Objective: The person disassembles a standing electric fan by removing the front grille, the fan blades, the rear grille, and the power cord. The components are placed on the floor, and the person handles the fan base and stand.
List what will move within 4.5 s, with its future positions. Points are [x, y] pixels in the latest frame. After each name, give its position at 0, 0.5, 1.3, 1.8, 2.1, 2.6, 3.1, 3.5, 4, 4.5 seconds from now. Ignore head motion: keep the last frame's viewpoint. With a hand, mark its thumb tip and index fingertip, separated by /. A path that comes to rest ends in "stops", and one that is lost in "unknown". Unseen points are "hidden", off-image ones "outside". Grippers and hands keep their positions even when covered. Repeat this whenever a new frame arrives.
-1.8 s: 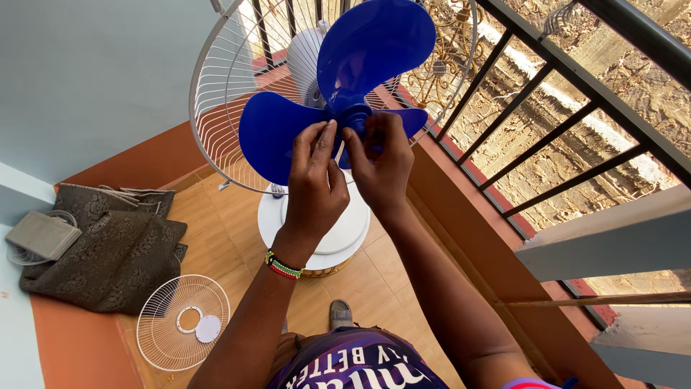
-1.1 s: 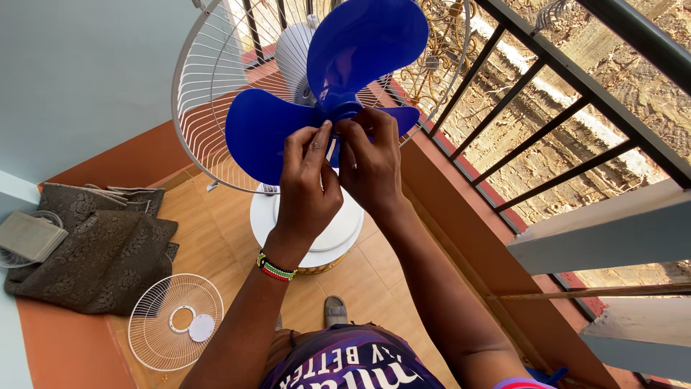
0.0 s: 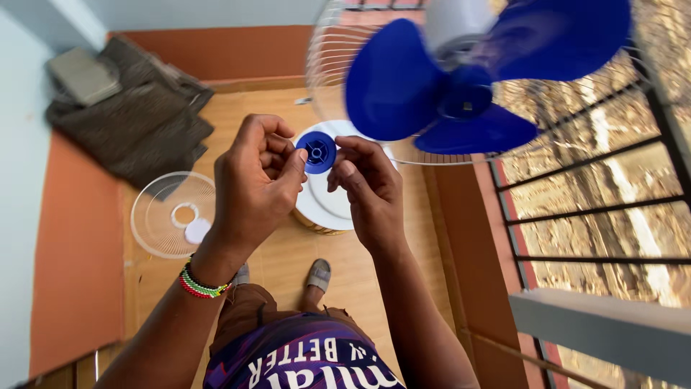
small blue blade cap: [315, 152] outside outside outside hidden hidden hidden hidden hidden hidden
blue three-blade fan propeller: [464, 95] [464, 95] [464, 95] [464, 95] [464, 95] [464, 95] [502, 108] [504, 115] [506, 134] [415, 156]
left hand: [302, 154]/[291, 138] outside outside outside [34, 293]/[15, 278] [462, 198]/[489, 153] [503, 139]/[515, 81] [511, 136]/[529, 91] [564, 134]/[551, 127] [447, 157]/[455, 156]
right hand: [341, 167]/[340, 142] outside outside outside [140, 257]/[151, 223] [468, 185]/[499, 175] [516, 140]/[563, 115] [521, 141]/[580, 116] [524, 156]/[597, 134] [581, 212]/[683, 211]

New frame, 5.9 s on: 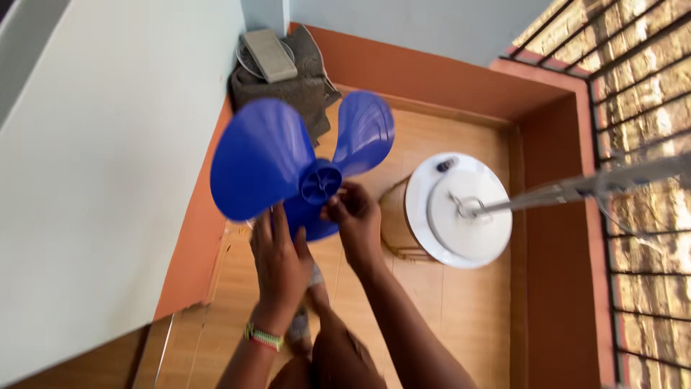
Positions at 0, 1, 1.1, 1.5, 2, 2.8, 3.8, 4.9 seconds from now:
blue three-blade fan propeller: [321, 182] [289, 203] [289, 205] [308, 194] stops
left hand: [304, 231]/[279, 197] [288, 226]/[285, 211] [288, 226]/[283, 209] [304, 201]/[297, 183] [410, 228]/[413, 222] [610, 194]/[604, 184] [609, 223]/[598, 218] [625, 226]/[632, 214]
right hand: [334, 197]/[334, 186] [300, 206]/[296, 207] [300, 206]/[297, 207] [323, 187]/[315, 178] [459, 232]/[453, 228] [645, 218]/[647, 213] outside outside

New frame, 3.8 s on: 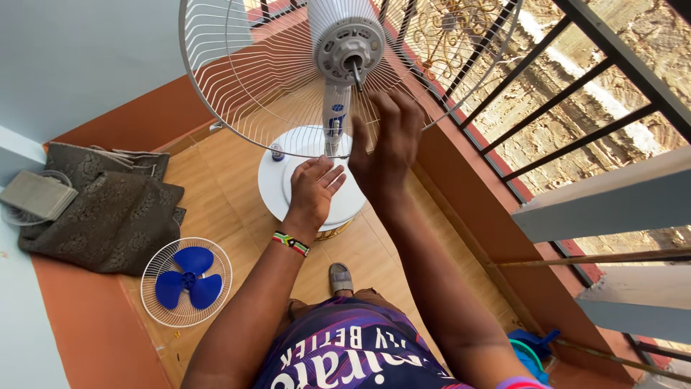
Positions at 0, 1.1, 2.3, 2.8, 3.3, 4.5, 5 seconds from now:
white plastic ring nut: [352, 57] [354, 41] [352, 36] [357, 41] [353, 39] [352, 46] [356, 39]
white rear wire fan grille: [350, 53] [348, 41] [348, 42] [356, 47] [349, 44] [343, 40] [347, 36]
left hand: [324, 160]/[322, 159] [342, 151]/[340, 137] [340, 148]/[338, 133] [339, 148]/[338, 132] [338, 150]/[337, 135] [330, 36]/[348, 7] [329, 43]/[353, 11]
right hand: [360, 119]/[373, 98] [339, 58]/[339, 38] [342, 52]/[356, 19] [345, 45]/[363, 17] [335, 51]/[332, 34] [335, 59]/[361, 19] [360, 81]/[344, 55]

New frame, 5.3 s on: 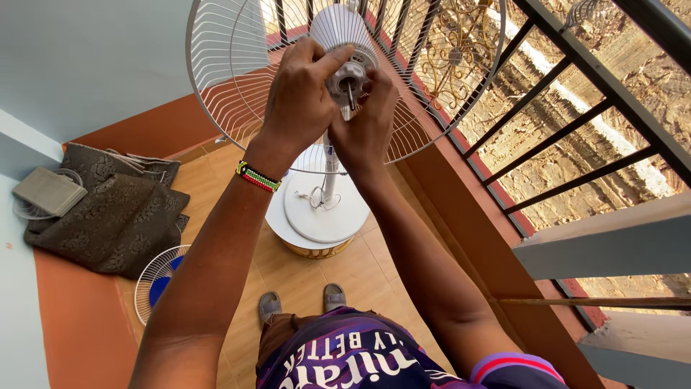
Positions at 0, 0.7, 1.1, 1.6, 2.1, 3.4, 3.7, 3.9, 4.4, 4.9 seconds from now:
white plastic ring nut: [349, 82] [346, 76] [342, 81] [351, 83] [361, 117] [79, 355] outside outside outside outside
white rear wire fan grille: [347, 73] [344, 68] [340, 72] [348, 73] [355, 83] [326, 151] stops
left hand: [327, 81]/[348, 48] [321, 86]/[344, 44] [328, 81]/[346, 46] [326, 86]/[354, 50] [327, 101]/[359, 58] [108, 327]/[105, 313] outside outside outside outside
right hand: [331, 99]/[367, 72] [343, 107]/[370, 78] [327, 90]/[346, 62] [325, 100]/[360, 66] [354, 133]/[348, 113] [147, 314]/[138, 281] outside outside outside outside

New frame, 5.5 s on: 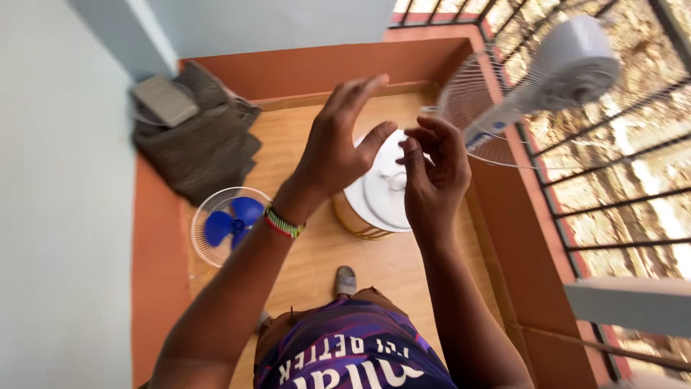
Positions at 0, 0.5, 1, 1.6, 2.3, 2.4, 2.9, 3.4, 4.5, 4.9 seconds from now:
white rear wire fan grille: [551, 92] [593, 81] [598, 90] [485, 176] [421, 143] [402, 136] [368, 146] [351, 142] [319, 152] [350, 158]
left hand: [391, 123]/[383, 76] [483, 47]/[484, 33] [492, 41]/[490, 47] [433, 197]/[431, 168] [397, 157]/[412, 148] [387, 161]/[401, 149] [329, 123]/[327, 97] [317, 163]/[305, 129] [291, 123]/[271, 85] [342, 193]/[331, 144]
right hand: [409, 137]/[422, 116] [474, 77]/[529, 33] [478, 85]/[528, 43] [455, 135]/[472, 133] [378, 167]/[383, 149] [370, 173]/[373, 159] [348, 196]/[341, 172] [322, 153]/[329, 137] [311, 247]/[305, 206] [326, 138]/[336, 139]

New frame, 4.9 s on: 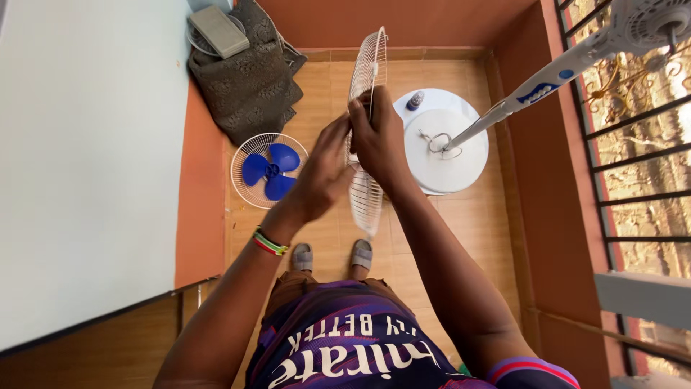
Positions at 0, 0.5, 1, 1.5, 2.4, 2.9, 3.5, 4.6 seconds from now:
white rear wire fan grille: [368, 130] [347, 115] [354, 102] [372, 70] [283, 80] [258, 162] [263, 178] [305, 172]
left hand: [355, 167]/[350, 110] [360, 125]/[350, 110] [358, 127]/[347, 123] [314, 110]/[316, 107] [288, 163]/[276, 146] [270, 200]/[265, 196] [266, 209]/[270, 211] [438, 172]/[441, 176]
right hand: [347, 101]/[359, 103] [339, 152]/[354, 150] [346, 148]/[356, 143] [340, 154]/[344, 151] [323, 154]/[330, 138] [289, 191]/[293, 185] [296, 195]/[294, 197] [521, 167]/[518, 161]

